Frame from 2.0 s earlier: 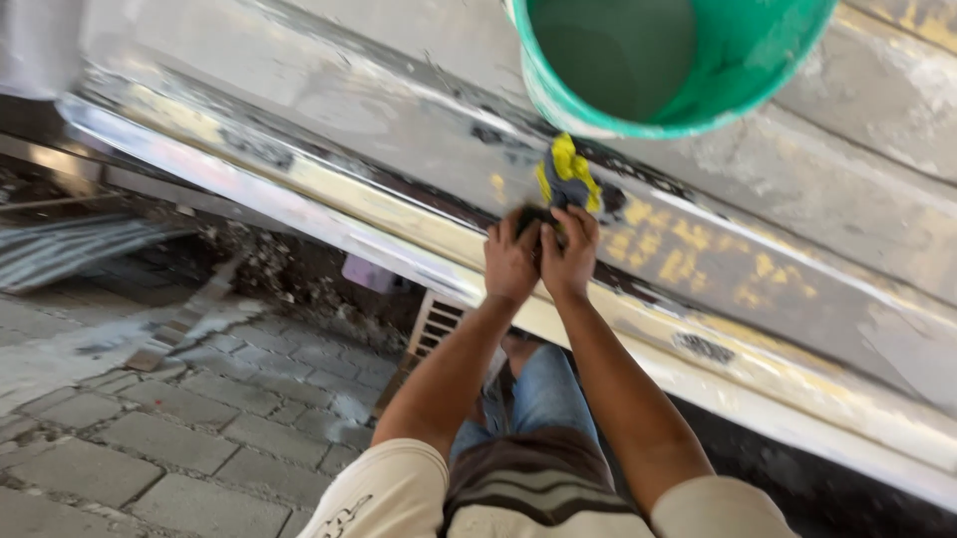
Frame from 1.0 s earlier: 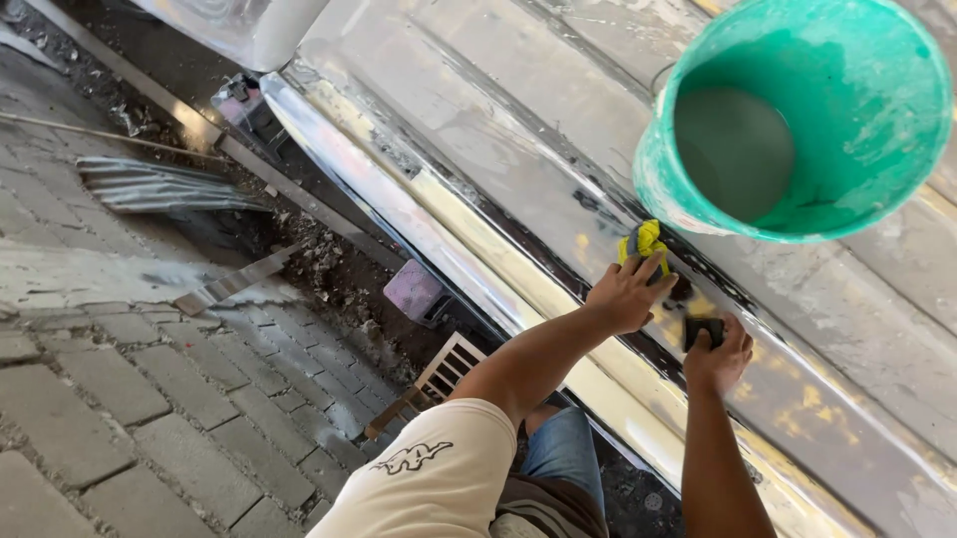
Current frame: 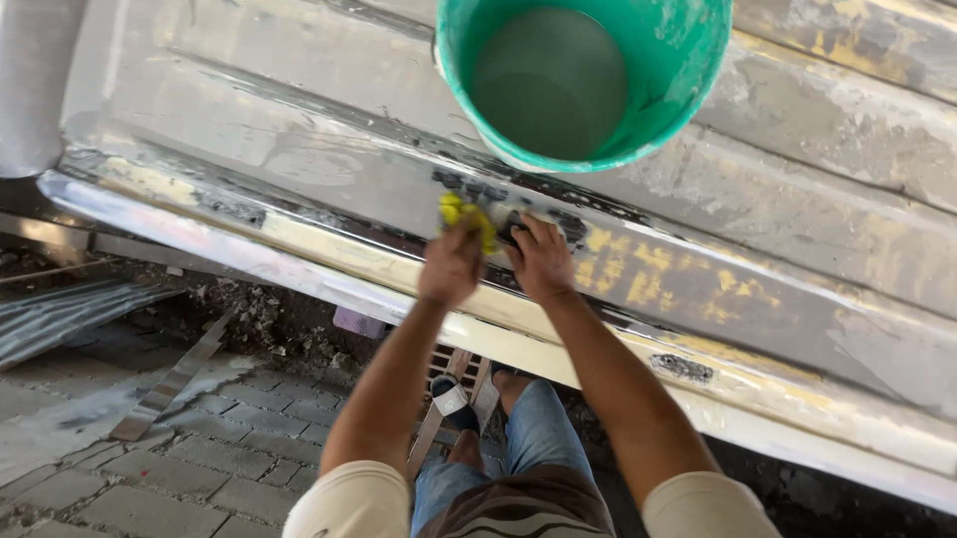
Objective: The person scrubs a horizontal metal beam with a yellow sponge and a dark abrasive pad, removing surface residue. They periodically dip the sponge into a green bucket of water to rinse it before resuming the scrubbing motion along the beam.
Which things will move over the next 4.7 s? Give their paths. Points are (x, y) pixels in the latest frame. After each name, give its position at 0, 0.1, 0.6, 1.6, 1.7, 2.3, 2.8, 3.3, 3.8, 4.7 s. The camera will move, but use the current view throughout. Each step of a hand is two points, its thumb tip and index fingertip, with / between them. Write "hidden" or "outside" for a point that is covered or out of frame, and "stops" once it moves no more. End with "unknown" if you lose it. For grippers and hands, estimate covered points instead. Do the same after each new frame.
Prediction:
yellow and grey sponge cloth: (467, 223) (391, 189) (415, 197) (429, 178) (444, 182) stops
dark abrasive sanding pad: (516, 229) (621, 233) (509, 202) (613, 232) (522, 197) (566, 203) (610, 225) (682, 261) (642, 238) (500, 246)
left hand: (479, 255)/(478, 225) (419, 220)/(411, 201) (433, 219)/(425, 189) (454, 192)/(431, 166) (462, 202)/(443, 172) (464, 202)/(445, 173) (465, 204)/(447, 175) (469, 204)/(450, 175) stops
right hand: (519, 247)/(523, 231) (588, 248)/(600, 239) (503, 217)/(507, 201) (595, 234)/(611, 228) (511, 211)/(517, 203) (555, 207)/(565, 202) (595, 223)/(610, 221) (672, 259)/(683, 259) (624, 237)/(638, 240) (508, 261)/(517, 254)

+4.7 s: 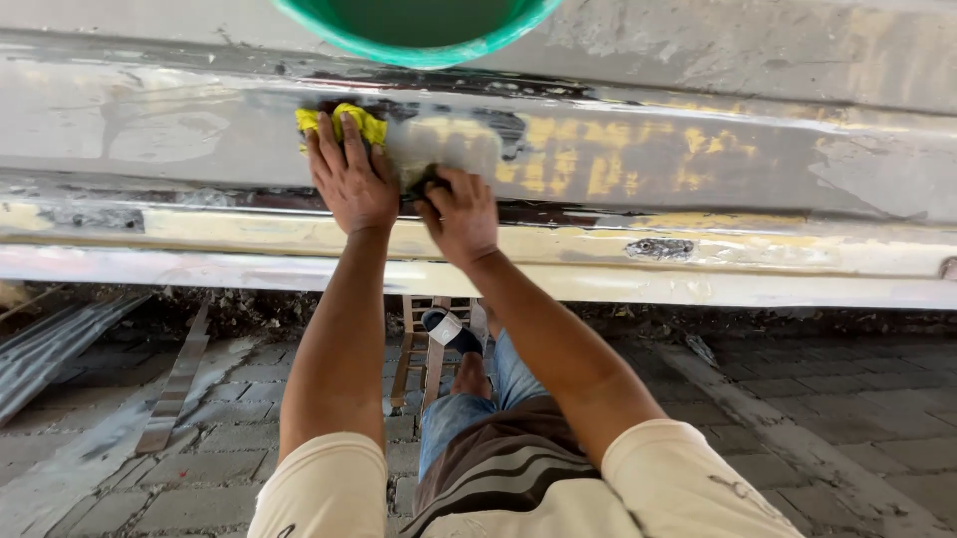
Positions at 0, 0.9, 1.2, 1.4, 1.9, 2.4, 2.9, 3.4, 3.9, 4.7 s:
dark abrasive sanding pad: (429, 185) (583, 181) (433, 167) (526, 173) (461, 174) (471, 172) (630, 161) (708, 167) (525, 129) (694, 167)
right hand: (444, 200)/(450, 189) (573, 200)/(573, 190) (439, 192)/(439, 191) (521, 200)/(524, 195) (472, 200)/(466, 199) (476, 198)/(468, 198) (620, 176)/(618, 172) (693, 163)/(704, 160) (518, 151)/(518, 131) (669, 163)/(685, 159)

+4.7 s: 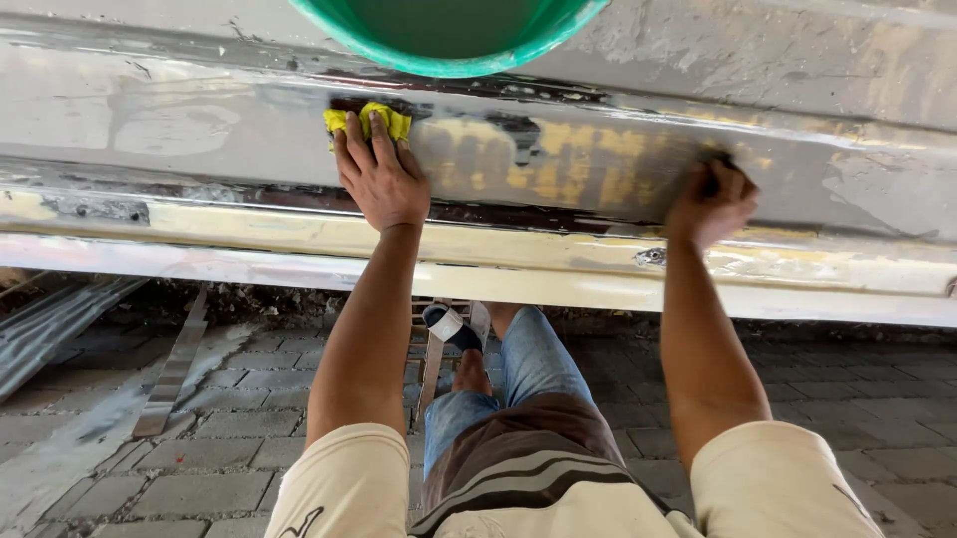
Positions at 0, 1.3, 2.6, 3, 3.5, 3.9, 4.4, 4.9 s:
yellow and grey sponge cloth: (368, 124) (371, 127) (492, 135) (491, 131) (493, 127) (497, 135) (521, 143) outside
dark abrasive sanding pad: (713, 173) (773, 177) (598, 133) (694, 143) (730, 153) (634, 140) (550, 161) outside
left hand: (398, 146)/(370, 117) (405, 144)/(377, 114) (517, 164)/(497, 122) (516, 167)/(500, 124) (515, 169)/(504, 124) (518, 170)/(506, 129) (529, 162)/(521, 138) outside
right hand: (687, 168)/(704, 165) (750, 162)/(779, 166) (587, 144)/(591, 144) (679, 137)/(689, 139) (709, 150)/(720, 151) (616, 151)/(632, 137) (539, 154)/(545, 148) outside

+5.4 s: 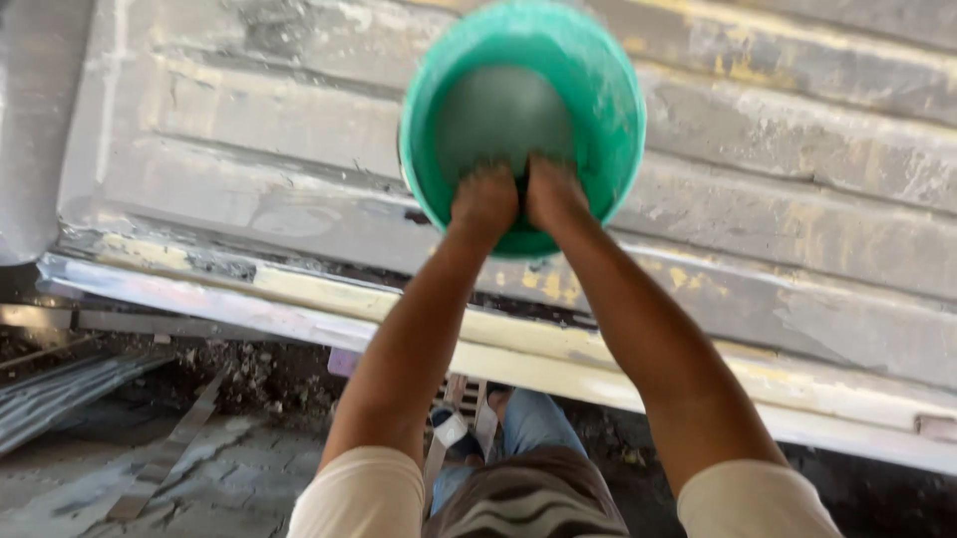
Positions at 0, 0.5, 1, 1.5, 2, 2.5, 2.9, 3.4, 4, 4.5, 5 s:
left hand: (504, 181)/(500, 173) (511, 240)/(504, 219) (504, 238)/(503, 235) (491, 235)/(494, 232) (489, 211)/(482, 205) (487, 217)/(489, 209) (488, 133)/(485, 145) (481, 130)/(491, 138) (481, 223)/(481, 213) (487, 224)/(489, 217) (488, 224)/(485, 222)
right hand: (533, 193)/(532, 167) (520, 236)/(517, 219) (523, 239)/(528, 231) (533, 259)/(524, 249) (514, 213)/(513, 216) (514, 223)/(513, 220) (514, 124)/(520, 117) (507, 118)/(509, 119) (514, 212)/(505, 198) (515, 234)/(511, 220) (507, 224)/(508, 215)

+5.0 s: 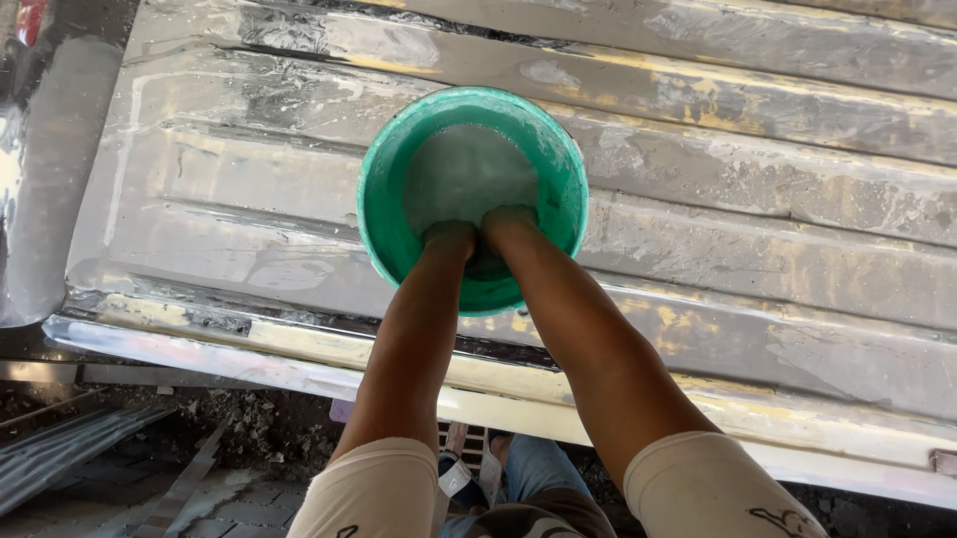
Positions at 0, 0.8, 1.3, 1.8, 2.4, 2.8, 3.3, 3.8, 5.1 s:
yellow and grey sponge cloth: hidden hidden (477, 166) (537, 234) (589, 292) (596, 284) (577, 312) (626, 291) (602, 300)
dark abrasive sanding pad: hidden hidden hidden hidden (642, 302) (528, 300) (491, 308) (482, 305) (554, 321)
left hand: (470, 239)/(468, 236) (474, 230)/(472, 225) (481, 168)/(469, 147) (668, 248)/(645, 246) (574, 289)/(568, 273) (528, 294)/(529, 285) (492, 303)/(492, 293) (487, 303)/(476, 291) (550, 334)/(555, 317)
right hand: (490, 239)/(490, 229) (488, 241)/(489, 228) (510, 189)/(508, 168) (629, 252)/(640, 233) (617, 305)/(638, 298) (543, 320)/(567, 283) (599, 330)/(586, 313) (600, 302)/(618, 281) (598, 310)/(611, 291)

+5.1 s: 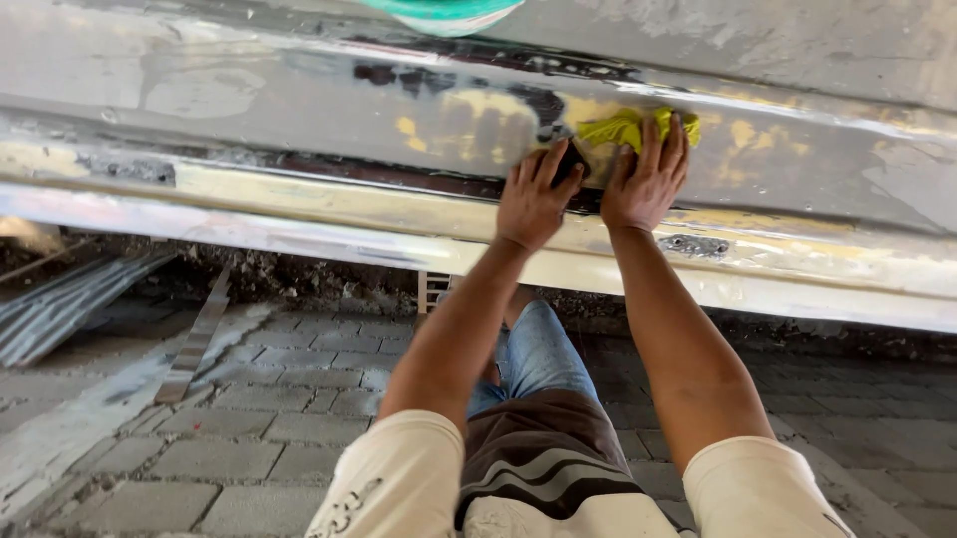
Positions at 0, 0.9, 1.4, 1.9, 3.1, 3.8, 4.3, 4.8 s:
dark abrasive sanding pad: (565, 163) (491, 89) (464, 96) (397, 156) (433, 216) (484, 240) (499, 228) (419, 221)
left hand: (560, 181)/(568, 157) (506, 113)/(494, 81) (487, 110)/(464, 79) (422, 166)/(420, 146) (448, 224)/(449, 214) (478, 245)/(474, 230) (496, 237)/(493, 228) (422, 221)/(422, 212)

